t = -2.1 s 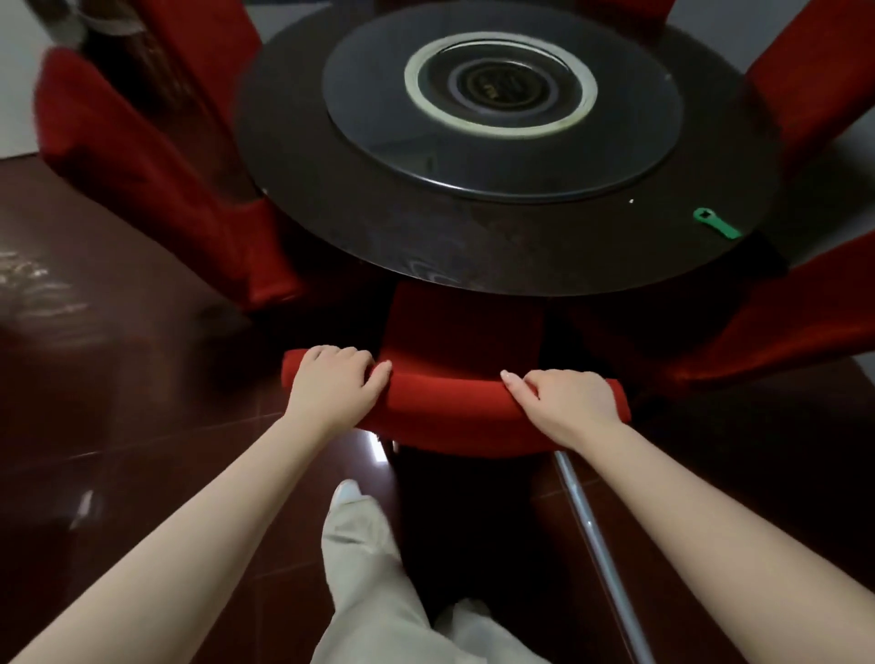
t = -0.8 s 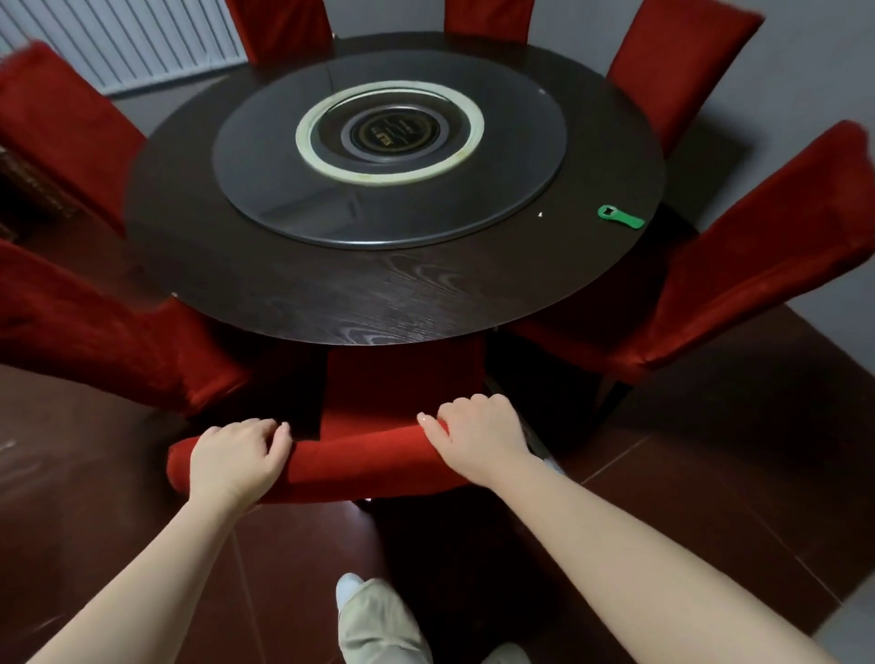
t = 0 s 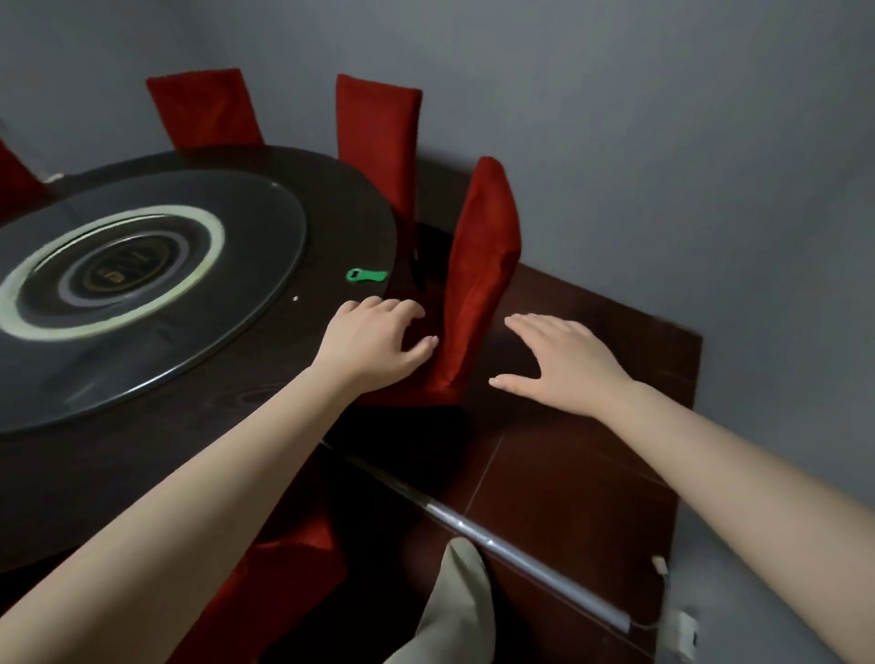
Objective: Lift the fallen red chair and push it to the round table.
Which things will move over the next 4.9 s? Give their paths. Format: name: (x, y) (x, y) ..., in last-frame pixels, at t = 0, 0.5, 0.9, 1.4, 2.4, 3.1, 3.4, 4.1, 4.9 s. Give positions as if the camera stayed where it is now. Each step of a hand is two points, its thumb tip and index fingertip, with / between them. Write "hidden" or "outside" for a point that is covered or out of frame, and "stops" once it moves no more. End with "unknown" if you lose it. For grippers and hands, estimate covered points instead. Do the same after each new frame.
red covered chair: (472, 274) (472, 274) (472, 274) (472, 274) (472, 274) (468, 267) (468, 286) (470, 289) (473, 295)
left hand: (435, 336)/(420, 312) (510, 209)/(497, 192) (545, 173)/(532, 162) (523, 146)/(501, 143) (454, 187)/(430, 206) (478, 220)/(489, 243) (470, 240)/(481, 262) (483, 240)/(493, 268) (483, 243)/(487, 274)
right hand: (492, 377)/(507, 313) (549, 233)/(560, 185) (583, 183)/(589, 148) (558, 155)/(542, 130) (469, 168)/(435, 169) (475, 181)/(482, 186) (473, 191)/(481, 198) (467, 194)/(474, 200) (477, 205)/(488, 207)

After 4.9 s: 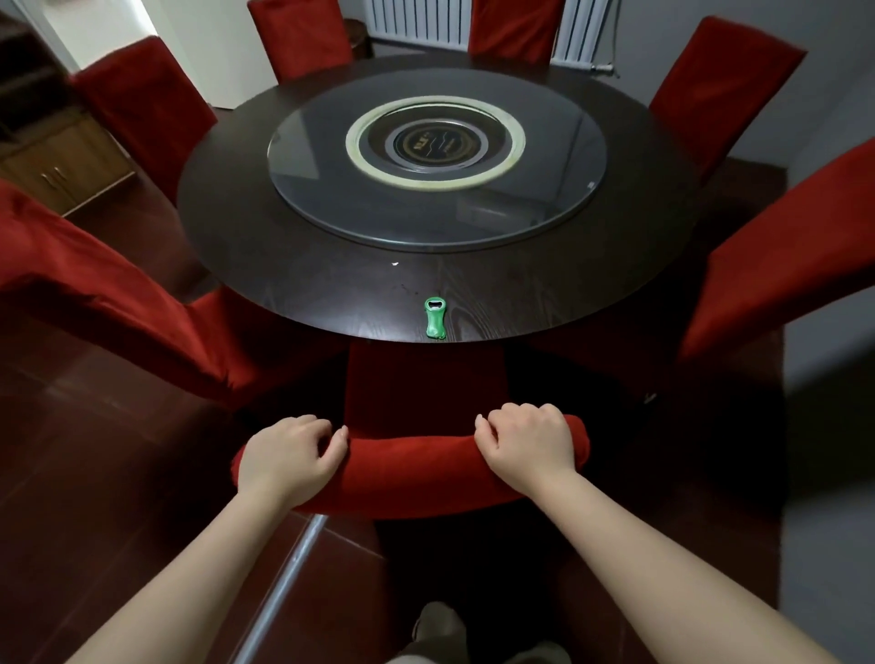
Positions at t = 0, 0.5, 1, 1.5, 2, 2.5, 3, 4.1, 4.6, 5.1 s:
red covered chair: (414, 463) (428, 474) (420, 464) (420, 469) (417, 475) (413, 479) (416, 480) outside stops
left hand: (344, 427)/(319, 451) (356, 443)/(333, 472) (337, 428)/(319, 455) (343, 432)/(319, 460) (341, 445)/(317, 474) (339, 447)/(317, 476) (341, 447)/(319, 474) (545, 359)/(521, 375) outside/(865, 322) outside
right hand: (485, 417)/(504, 441) (506, 428)/(524, 457) (490, 422)/(504, 448) (491, 435)/(508, 461) (491, 435)/(510, 458) (490, 436)/(508, 460) (495, 443)/(511, 467) (618, 397)/(619, 381) outside outside

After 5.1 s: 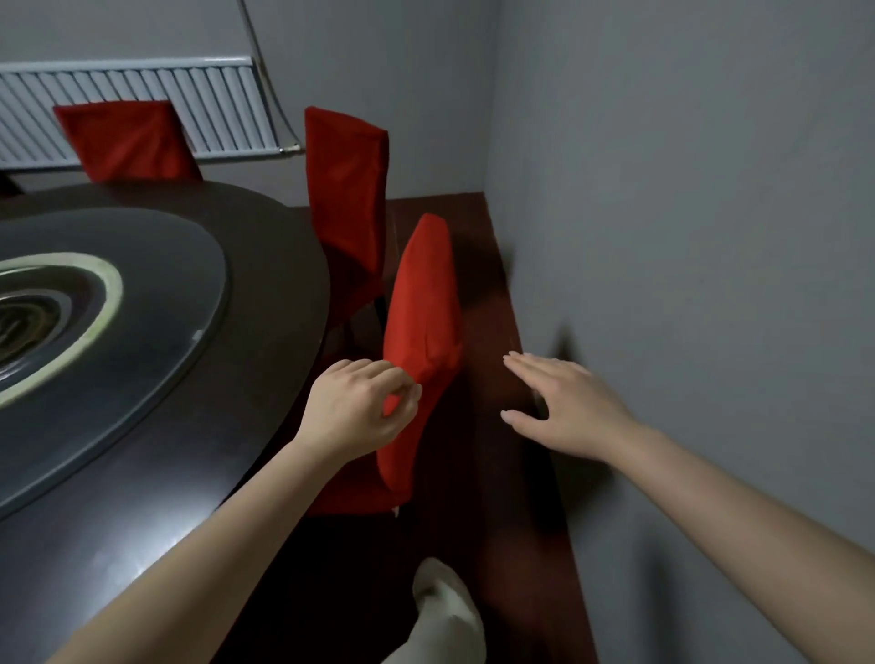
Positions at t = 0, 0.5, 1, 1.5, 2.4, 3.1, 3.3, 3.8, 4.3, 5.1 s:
red covered chair: (421, 335) (421, 335) (421, 335) (417, 334) (420, 360) (429, 372) (431, 374) (418, 330) stops
left hand: (413, 381)/(403, 394) (443, 248)/(435, 250) (386, 274)/(349, 264) (411, 317)/(401, 348) (419, 350)/(418, 382) (433, 365)/(433, 394) (434, 367)/(432, 394) (377, 304)/(377, 327) (420, 196)/(414, 212) (406, 123)/(382, 112)
right hand: (503, 409)/(503, 350) (474, 268)/(468, 230) (405, 254)/(377, 241) (410, 255)/(404, 266) (425, 268)/(435, 274) (433, 276)/(443, 280) (434, 277)/(443, 281) (423, 254)/(424, 262) (457, 177)/(442, 173) (441, 130)/(425, 118)

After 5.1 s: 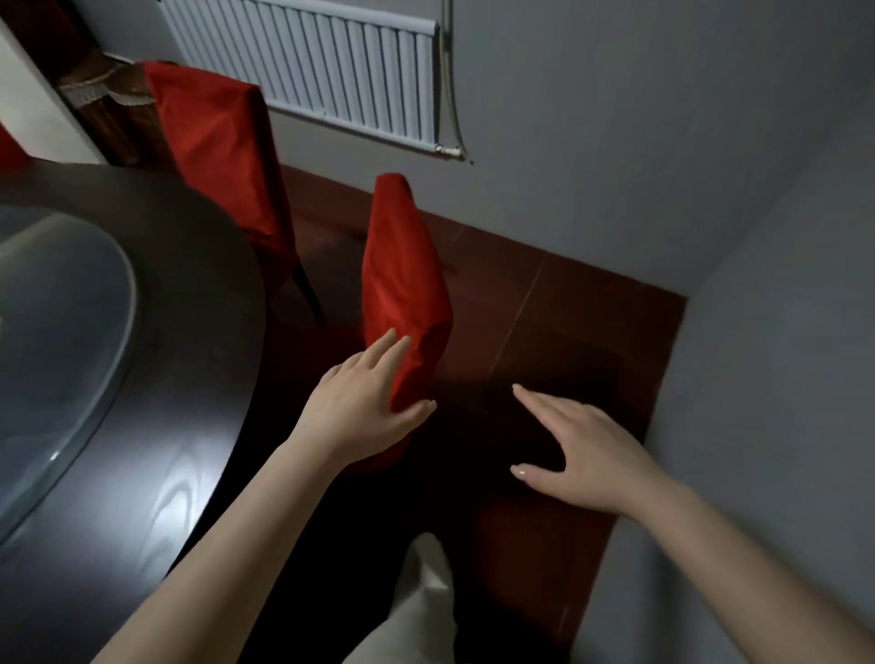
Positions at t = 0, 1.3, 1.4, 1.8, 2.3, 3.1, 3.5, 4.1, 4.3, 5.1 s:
red covered chair: (401, 294) (401, 294) (401, 294) (401, 294) (397, 297) (388, 344) (386, 365) (376, 372) (375, 370) (376, 358)
left hand: (436, 396)/(410, 324) (430, 175)/(384, 160) (422, 179)/(372, 170) (395, 227)/(354, 263) (408, 254)/(431, 288) (397, 301)/(417, 328) (390, 326)/(409, 354) (385, 319)/(405, 352) (383, 319)/(400, 353) (355, 212)/(344, 232)
right hand: (513, 465)/(514, 377) (474, 151)/(440, 131) (457, 147)/(421, 131) (403, 180)/(363, 175) (387, 196)/(392, 207) (374, 224)/(388, 233) (378, 238)/(390, 248) (373, 241)/(385, 248) (372, 243)/(387, 246) (388, 177)/(357, 170)

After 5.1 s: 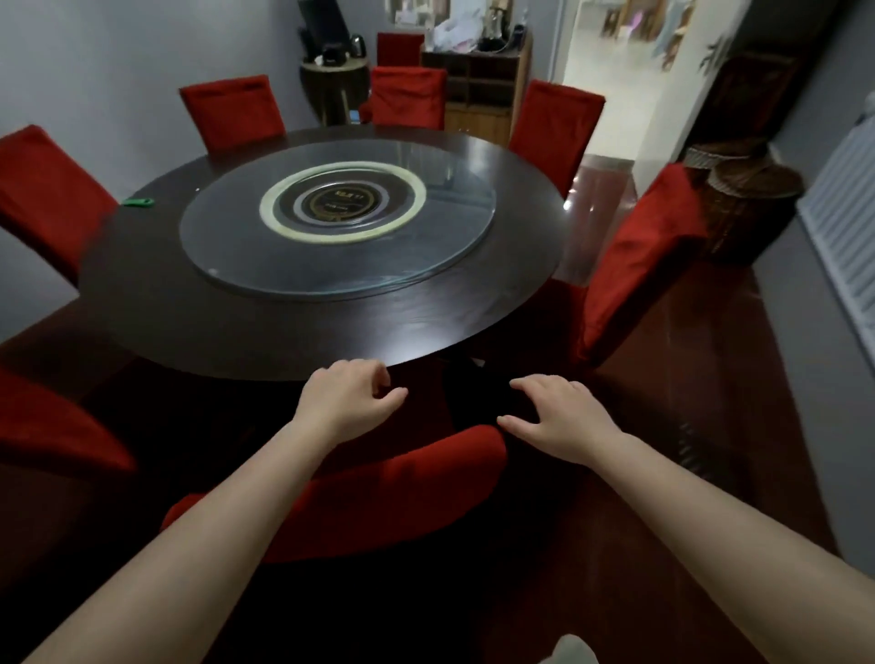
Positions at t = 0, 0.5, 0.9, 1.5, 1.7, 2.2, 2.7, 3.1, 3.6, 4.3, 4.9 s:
left hand: (404, 387)/(384, 386) (648, 317)/(633, 294) (787, 268)/(758, 244) (790, 187)/(768, 175) (786, 164)/(767, 154) (752, 153)/(734, 147) (665, 154)/(641, 151) (630, 177)/(606, 179) (671, 207)/(660, 230) (658, 234)/(654, 258) (677, 244)/(687, 264)
right hand: (498, 413)/(510, 374) (713, 333)/(723, 280) (851, 284)/(850, 233) (851, 209)/(853, 176) (846, 182)/(853, 154) (797, 157)/(792, 138) (712, 147)/(689, 135) (663, 162)/(637, 157) (652, 181)/(644, 193) (661, 195)/(666, 201) (659, 201)/(665, 205)

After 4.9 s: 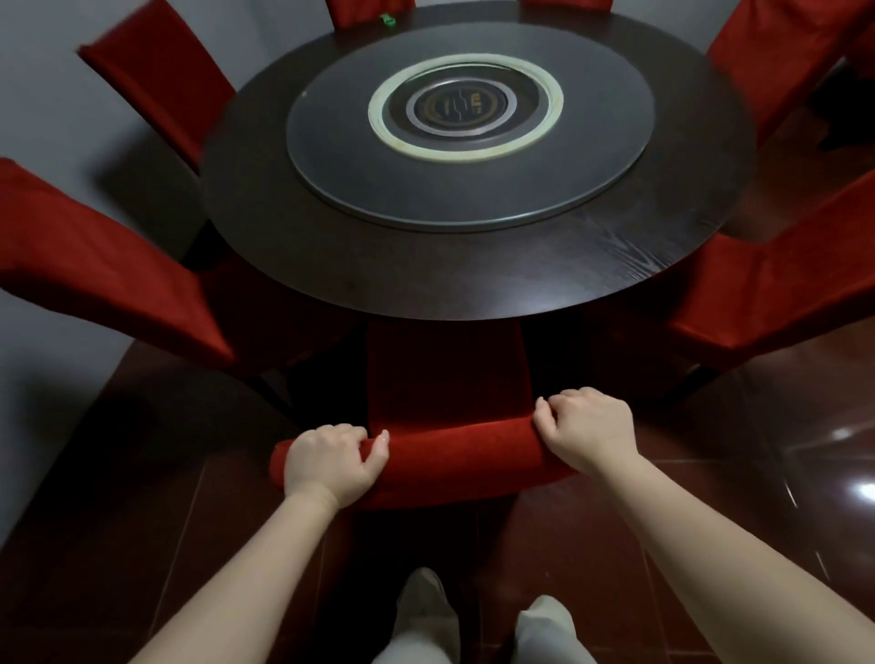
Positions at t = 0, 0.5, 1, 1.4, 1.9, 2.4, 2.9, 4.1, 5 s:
red covered chair: (448, 452) (420, 451) (440, 444) (451, 438) (445, 440) (470, 431) stops
left hand: (380, 432)/(354, 461) (340, 421)/(318, 446) (368, 411)/(343, 440) (378, 406)/(356, 432) (387, 395)/(358, 414) (599, 320)/(558, 328) outside outside outside
right hand: (539, 399)/(560, 424) (501, 416)/(522, 450) (529, 403)/(546, 434) (540, 392)/(555, 423) (525, 402)/(555, 419) (743, 414)/(761, 384) outside outside outside

